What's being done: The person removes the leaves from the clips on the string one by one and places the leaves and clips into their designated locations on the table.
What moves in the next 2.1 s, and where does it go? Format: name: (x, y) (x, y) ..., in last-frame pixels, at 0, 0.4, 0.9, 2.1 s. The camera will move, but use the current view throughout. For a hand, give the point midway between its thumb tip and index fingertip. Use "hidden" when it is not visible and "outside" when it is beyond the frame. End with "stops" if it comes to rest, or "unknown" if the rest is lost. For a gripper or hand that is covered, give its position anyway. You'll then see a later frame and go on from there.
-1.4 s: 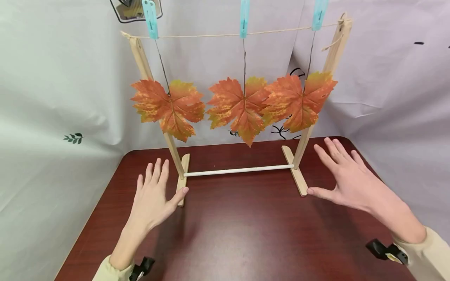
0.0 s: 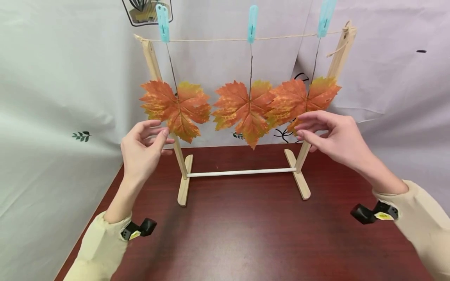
left hand: (158, 126) (159, 114) (158, 99) (161, 72)
right hand: (296, 129) (281, 114) (264, 98) (225, 59)

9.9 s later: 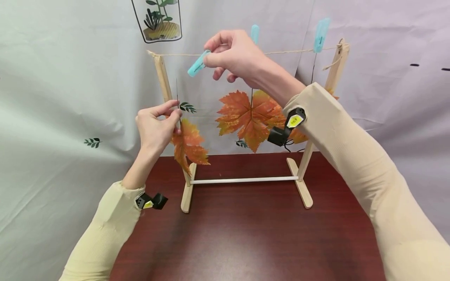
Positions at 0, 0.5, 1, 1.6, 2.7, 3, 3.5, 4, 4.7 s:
orange maple leaf: (187, 145) (185, 155) (180, 167) (175, 180) (170, 195) (169, 201) (167, 209) (168, 216) (167, 223)
light blue clothespin: (199, 63) (210, 70) (230, 86) (247, 103) (267, 133) (270, 141) (276, 153) (282, 166) (287, 183)
left hand: (172, 103) (171, 114) (168, 127) (168, 141) (173, 160) (174, 164) (175, 174) (176, 182) (176, 191)
right hand: (199, 54) (214, 65) (234, 82) (253, 101) (272, 134) (275, 142) (280, 156) (288, 170) (292, 187)

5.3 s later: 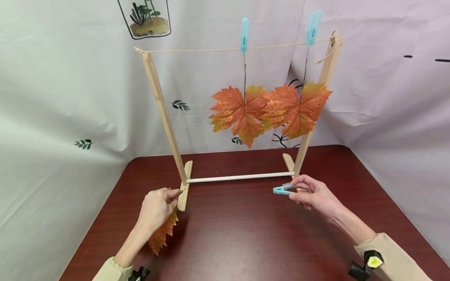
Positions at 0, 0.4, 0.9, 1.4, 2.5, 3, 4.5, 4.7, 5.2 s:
light blue clothespin: (283, 190) (283, 193) (283, 199) (283, 202) (283, 209) (282, 212) (281, 213) stops
left hand: (172, 197) (174, 202) (178, 209) (179, 212) (183, 218) (185, 221) stops
right hand: (287, 193) (286, 197) (287, 203) (286, 207) (285, 213) (285, 215) stops

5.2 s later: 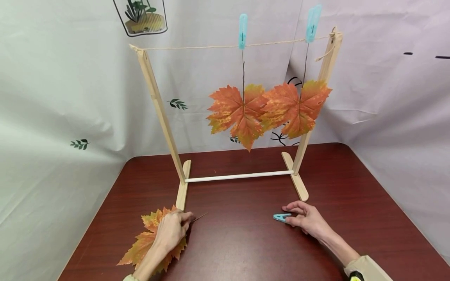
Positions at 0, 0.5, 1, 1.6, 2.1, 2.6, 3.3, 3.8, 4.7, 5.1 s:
orange maple leaf: (156, 240) (162, 249) stops
left hand: (185, 222) (189, 205) (197, 174) (206, 142) (213, 119) (220, 102) (225, 87) (232, 78) (239, 73) (240, 72)
right hand: (283, 217) (290, 204) (291, 176) (288, 146) (284, 124) (280, 99) (273, 70) (263, 53) (254, 25) (249, 19)

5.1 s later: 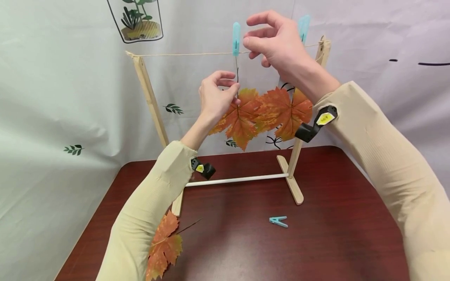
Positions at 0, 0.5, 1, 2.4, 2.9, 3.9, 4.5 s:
orange maple leaf: (238, 117) (239, 118) (239, 118) (237, 119) (237, 119) (235, 120) (229, 123)
light blue clothespin: (236, 39) (236, 39) (236, 39) (236, 39) (236, 35) (247, 28) (255, 34)
left hand: (234, 78) (236, 78) (236, 80) (234, 80) (235, 79) (232, 78) (224, 83)
right hand: (241, 28) (237, 24) (234, 23) (231, 25) (231, 21) (243, 12) (252, 21)

